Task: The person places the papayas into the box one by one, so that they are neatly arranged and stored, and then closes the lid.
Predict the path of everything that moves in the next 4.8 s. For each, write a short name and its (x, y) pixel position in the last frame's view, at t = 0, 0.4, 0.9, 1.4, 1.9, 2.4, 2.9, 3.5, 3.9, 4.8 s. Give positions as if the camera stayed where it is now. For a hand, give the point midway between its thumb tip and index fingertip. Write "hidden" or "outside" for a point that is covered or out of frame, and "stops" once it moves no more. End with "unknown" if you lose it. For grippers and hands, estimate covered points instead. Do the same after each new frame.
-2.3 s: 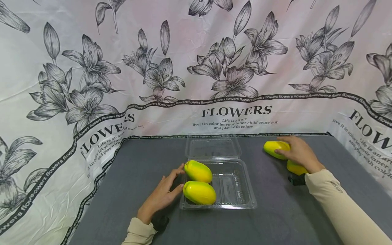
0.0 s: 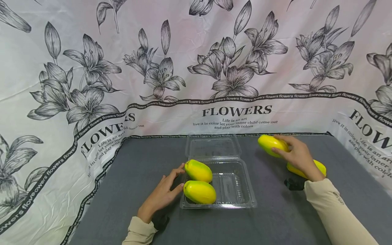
yellow-green papaya: (273, 146) (270, 150) (267, 151) (259, 151) (251, 154) (245, 156) (239, 158) (235, 160) (233, 163) (228, 168)
right hand: (275, 142) (274, 147) (272, 148) (263, 148) (255, 151) (249, 153) (245, 155) (240, 158) (238, 161) (232, 166)

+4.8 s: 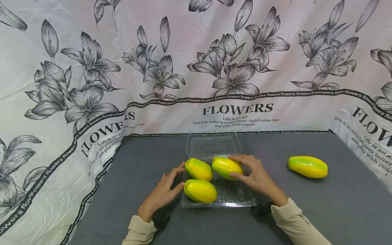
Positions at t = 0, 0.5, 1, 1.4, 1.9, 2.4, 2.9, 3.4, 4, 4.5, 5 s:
right hand: (232, 166) (230, 169) (230, 170) (230, 170) (231, 169) (236, 166) (250, 159) (272, 149) (291, 149) (299, 150) (300, 155)

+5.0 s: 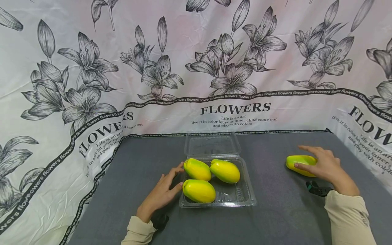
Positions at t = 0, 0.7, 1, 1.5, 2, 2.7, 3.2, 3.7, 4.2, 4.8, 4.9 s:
yellow-green papaya: (303, 165) (303, 165) (303, 165) (301, 165) (298, 163) (285, 158) (279, 157) (274, 157) (268, 158) (258, 162) (256, 163)
right hand: (298, 154) (297, 159) (295, 159) (294, 159) (291, 158) (280, 153) (274, 153) (269, 154) (262, 155) (255, 159) (252, 160)

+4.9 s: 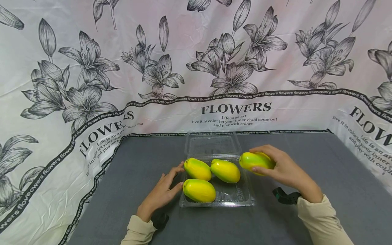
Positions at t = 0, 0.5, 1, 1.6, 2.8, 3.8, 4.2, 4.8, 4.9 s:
yellow-green papaya: (257, 163) (247, 167) (239, 174) (227, 183) (228, 188) stops
right hand: (253, 160) (243, 165) (235, 172) (223, 182) (224, 186) (231, 178) (238, 172) (247, 160) (248, 158)

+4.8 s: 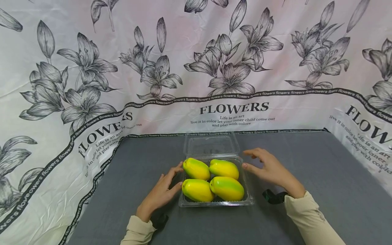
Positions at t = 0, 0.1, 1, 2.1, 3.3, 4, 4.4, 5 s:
right hand: (246, 159) (247, 157) (239, 144) (236, 142) (237, 134) (239, 134) (241, 136) (241, 138)

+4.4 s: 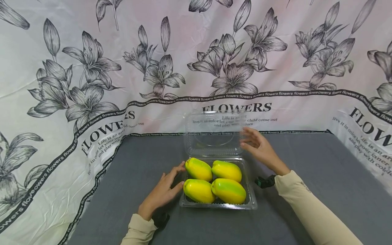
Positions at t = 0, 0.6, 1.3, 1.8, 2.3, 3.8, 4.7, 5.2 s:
right hand: (244, 135) (244, 137) (246, 141) (247, 145) (250, 150) (249, 167) (247, 170) (246, 177)

